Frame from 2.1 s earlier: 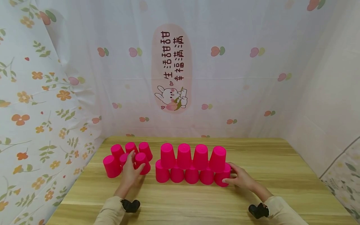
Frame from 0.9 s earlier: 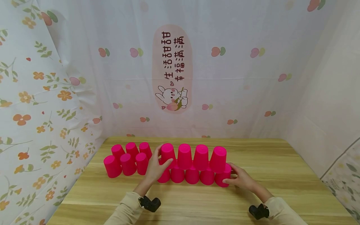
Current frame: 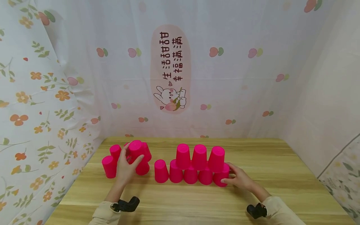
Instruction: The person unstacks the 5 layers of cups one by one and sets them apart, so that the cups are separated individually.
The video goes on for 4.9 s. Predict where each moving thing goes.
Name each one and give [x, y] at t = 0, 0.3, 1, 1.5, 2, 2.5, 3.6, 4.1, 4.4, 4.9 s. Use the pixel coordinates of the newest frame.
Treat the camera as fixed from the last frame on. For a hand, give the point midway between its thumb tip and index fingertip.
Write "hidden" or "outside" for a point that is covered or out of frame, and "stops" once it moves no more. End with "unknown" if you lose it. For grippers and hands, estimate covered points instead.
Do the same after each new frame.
pink plastic cup: [138, 153] [117, 157] [96, 180] [100, 183] stops
pink plastic cup: [183, 156] [183, 156] [183, 156] [183, 156] [183, 156] [183, 156] [183, 156] [183, 156] [178, 151] [145, 148]
left hand: [138, 150] [115, 156] [93, 178] [97, 182] [99, 183] [93, 159] [185, 148] [185, 151] [178, 147] [144, 144]

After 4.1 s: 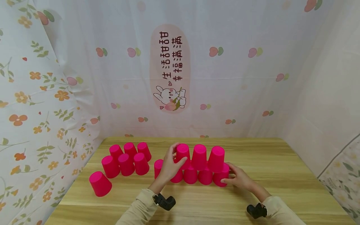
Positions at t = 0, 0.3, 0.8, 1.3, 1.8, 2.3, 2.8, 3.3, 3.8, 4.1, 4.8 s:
pink plastic cup: [183, 156] [178, 151] [145, 148] [123, 165] [121, 177] stops
pink plastic cup: [199, 157] [199, 157] [199, 157] [199, 157] [199, 157] [199, 157] [199, 157] [199, 157] [199, 157] [200, 156] [190, 146]
left hand: [184, 151] [178, 147] [144, 144] [121, 161] [120, 171] [117, 174] [118, 166] [155, 142] [201, 150] [203, 152] [192, 142]

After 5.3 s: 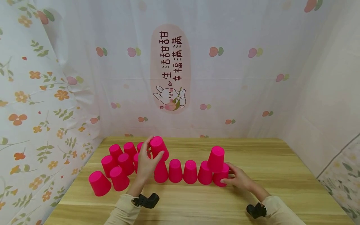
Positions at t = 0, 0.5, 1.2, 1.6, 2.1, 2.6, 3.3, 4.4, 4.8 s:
pink plastic cup: [159, 149] [136, 163] [137, 175] [137, 176] [140, 177] stops
pink plastic cup: [216, 159] [216, 159] [216, 159] [216, 159] [216, 159] [216, 159] [216, 158] [184, 136] [160, 137]
left hand: [159, 144] [136, 159] [137, 171] [136, 173] [141, 155] [179, 140] [219, 153] [185, 131] [161, 133]

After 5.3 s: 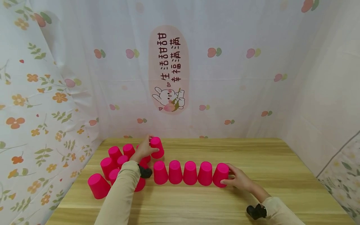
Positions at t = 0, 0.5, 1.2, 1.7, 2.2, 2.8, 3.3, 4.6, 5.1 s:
pink plastic cup: [160, 173] [160, 173] [160, 173] [160, 173] [160, 173] [160, 172] [155, 164] stops
left hand: [157, 144] [159, 147] [158, 149] [157, 140] [160, 150] [162, 167] [156, 160] [176, 160] [179, 167]

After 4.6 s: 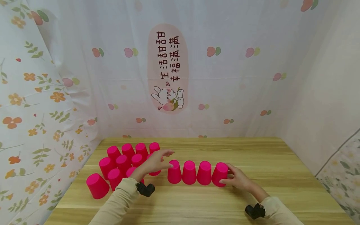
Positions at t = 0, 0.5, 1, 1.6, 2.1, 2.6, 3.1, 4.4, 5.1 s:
pink plastic cup: [174, 172] [174, 172] [158, 174] [151, 178] [154, 176] stops
pink plastic cup: [189, 173] [189, 173] [189, 173] [189, 173] [189, 173] [189, 173] [188, 172] [169, 152] [170, 149]
left hand: [175, 160] [178, 167] [162, 168] [155, 173] [164, 162] [192, 162] [193, 166] [172, 146] [175, 140]

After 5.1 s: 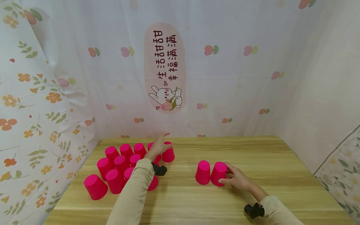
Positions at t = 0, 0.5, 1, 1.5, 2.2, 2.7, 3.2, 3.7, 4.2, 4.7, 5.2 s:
pink plastic cup: [202, 173] [202, 173] [203, 173] [199, 170] [173, 157] [168, 163] [167, 163] [167, 163] [167, 163] [167, 159] [167, 159]
pink plastic cup: [218, 174] [218, 174] [218, 174] [218, 174] [218, 174] [218, 174] [218, 174] [210, 171] [180, 169] [168, 177] [166, 178]
left hand: [173, 140] [196, 144] [209, 167] [205, 163] [177, 151] [172, 156] stops
right hand: [220, 174] [221, 174] [220, 174] [221, 174] [221, 174] [221, 174] [221, 174] [212, 170] [181, 169] [168, 176] [167, 178]

